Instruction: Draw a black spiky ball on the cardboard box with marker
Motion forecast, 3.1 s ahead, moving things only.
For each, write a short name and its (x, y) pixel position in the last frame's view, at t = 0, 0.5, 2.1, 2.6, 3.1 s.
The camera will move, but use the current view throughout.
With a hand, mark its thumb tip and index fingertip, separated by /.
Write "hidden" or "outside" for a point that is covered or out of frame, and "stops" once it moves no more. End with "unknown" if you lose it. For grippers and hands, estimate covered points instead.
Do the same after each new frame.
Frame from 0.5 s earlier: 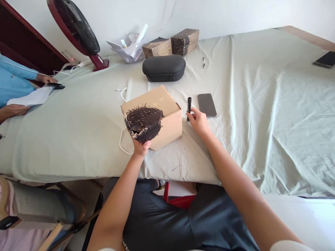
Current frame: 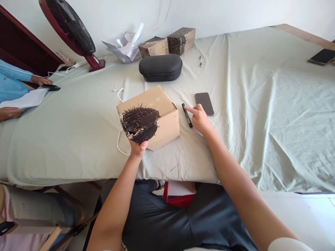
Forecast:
cardboard box with black spiky drawing: (150, 118) (150, 118) hidden (158, 114) hidden
smartphone in clear case: (205, 103) (202, 104) (104, 172) (112, 170) (137, 144)
right hand: (194, 115)/(185, 108) (195, 114)/(208, 104) (134, 141)/(102, 156) (131, 157)/(114, 158) (158, 134)/(149, 143)

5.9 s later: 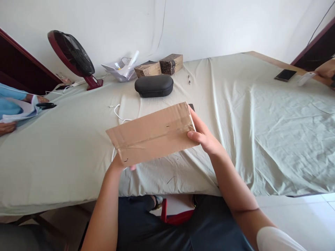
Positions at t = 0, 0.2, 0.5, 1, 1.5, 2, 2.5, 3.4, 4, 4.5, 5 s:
cardboard box with black spiky drawing: hidden (153, 136) (152, 133) (153, 139) (156, 138) (158, 120) (157, 131) (155, 127) (156, 139) (148, 133) (138, 134)

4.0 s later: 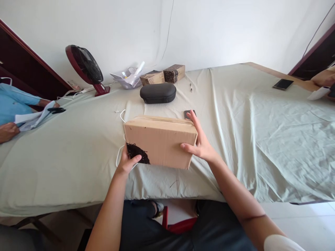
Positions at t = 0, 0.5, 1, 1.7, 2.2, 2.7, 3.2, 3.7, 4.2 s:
cardboard box with black spiky drawing: (160, 142) (153, 137) (144, 137) (145, 137) (149, 143) (135, 139) (142, 142) (145, 141) (154, 141)
left hand: (140, 153)/(136, 141) (136, 154)/(131, 142) (123, 153)/(117, 131) (109, 156)/(106, 140) (125, 146)/(121, 144) (109, 157)/(120, 137) (112, 147)/(127, 140) (125, 151)/(131, 136) (147, 160)/(127, 136)
right hand: (179, 149)/(190, 109) (178, 165)/(179, 121) (168, 159)/(172, 128) (172, 152)/(181, 121) (170, 154)/(178, 123) (171, 159)/(165, 132) (170, 154)/(164, 135) (169, 156)/(166, 130) (182, 132)/(180, 130)

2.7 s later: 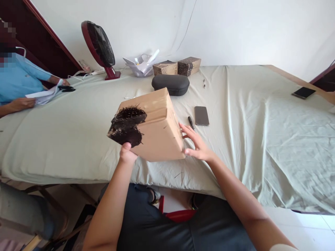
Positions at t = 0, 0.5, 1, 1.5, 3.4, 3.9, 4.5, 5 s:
cardboard box with black spiky drawing: (149, 125) (154, 130) (157, 129) (166, 131) hidden hidden (147, 123) (151, 131)
black marker: (192, 123) (192, 123) (192, 123) (192, 123) (163, 144) (137, 157) (155, 160) (166, 144)
left hand: (124, 138)/(133, 122) (125, 131)/(138, 126) (138, 136)/(142, 123) (158, 148)/(139, 122) unknown
right hand: (183, 150)/(179, 123) (182, 145)/(175, 126) (180, 147)/(178, 122) (193, 126)/(190, 125) (162, 136)/(160, 137) (144, 142)/(145, 148) (154, 150)/(161, 158) (163, 136)/(164, 140)

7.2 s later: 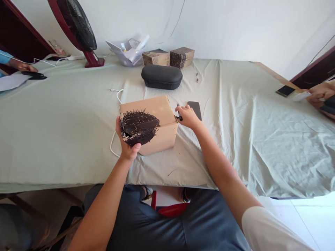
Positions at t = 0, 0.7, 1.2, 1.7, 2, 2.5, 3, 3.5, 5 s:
cardboard box with black spiky drawing: (149, 125) (149, 116) (149, 116) (149, 116) (149, 116) (149, 116) (149, 116) (149, 116) (150, 123)
black marker: (179, 110) (145, 147) (159, 147) (165, 145) (156, 152) (149, 168) (144, 169) (149, 158) (172, 116)
black marker cap: (180, 118) (132, 149) (111, 145) (118, 146) (122, 152) (123, 151) (119, 153) (118, 148) (170, 111)
smartphone in clear case: (195, 109) (195, 109) (195, 109) (195, 109) (195, 109) (195, 109) (195, 109) (195, 109) (197, 81)
right hand: (179, 119)/(176, 113) (142, 154)/(134, 155) (138, 153)/(128, 148) (150, 147)/(138, 154) (141, 157)/(130, 160) (134, 171)/(128, 167) (130, 175)/(123, 167) (135, 163)/(124, 163) (196, 83)/(186, 84)

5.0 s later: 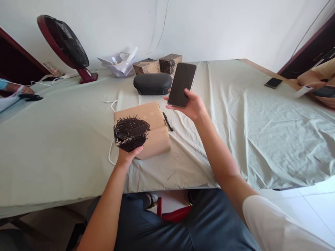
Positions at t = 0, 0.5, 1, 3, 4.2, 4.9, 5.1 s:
cardboard box with black spiky drawing: (143, 130) (142, 135) (148, 134) (121, 126) (139, 123) (135, 122) (142, 129)
smartphone in clear case: (182, 85) (176, 92) (113, 161) (183, 115) hidden hidden hidden
left hand: (140, 146)/(137, 136) (143, 149)/(141, 134) (145, 179)/(134, 191) (101, 144)/(116, 126) (130, 151)/(122, 133) (108, 143)/(105, 122) (120, 143)/(107, 120)
right hand: (182, 87)/(173, 89) (191, 79)/(153, 91) (112, 189)/(76, 168) (177, 112)/(182, 109) (167, 104)/(164, 80) (155, 115)/(158, 83) (156, 127)/(148, 89)

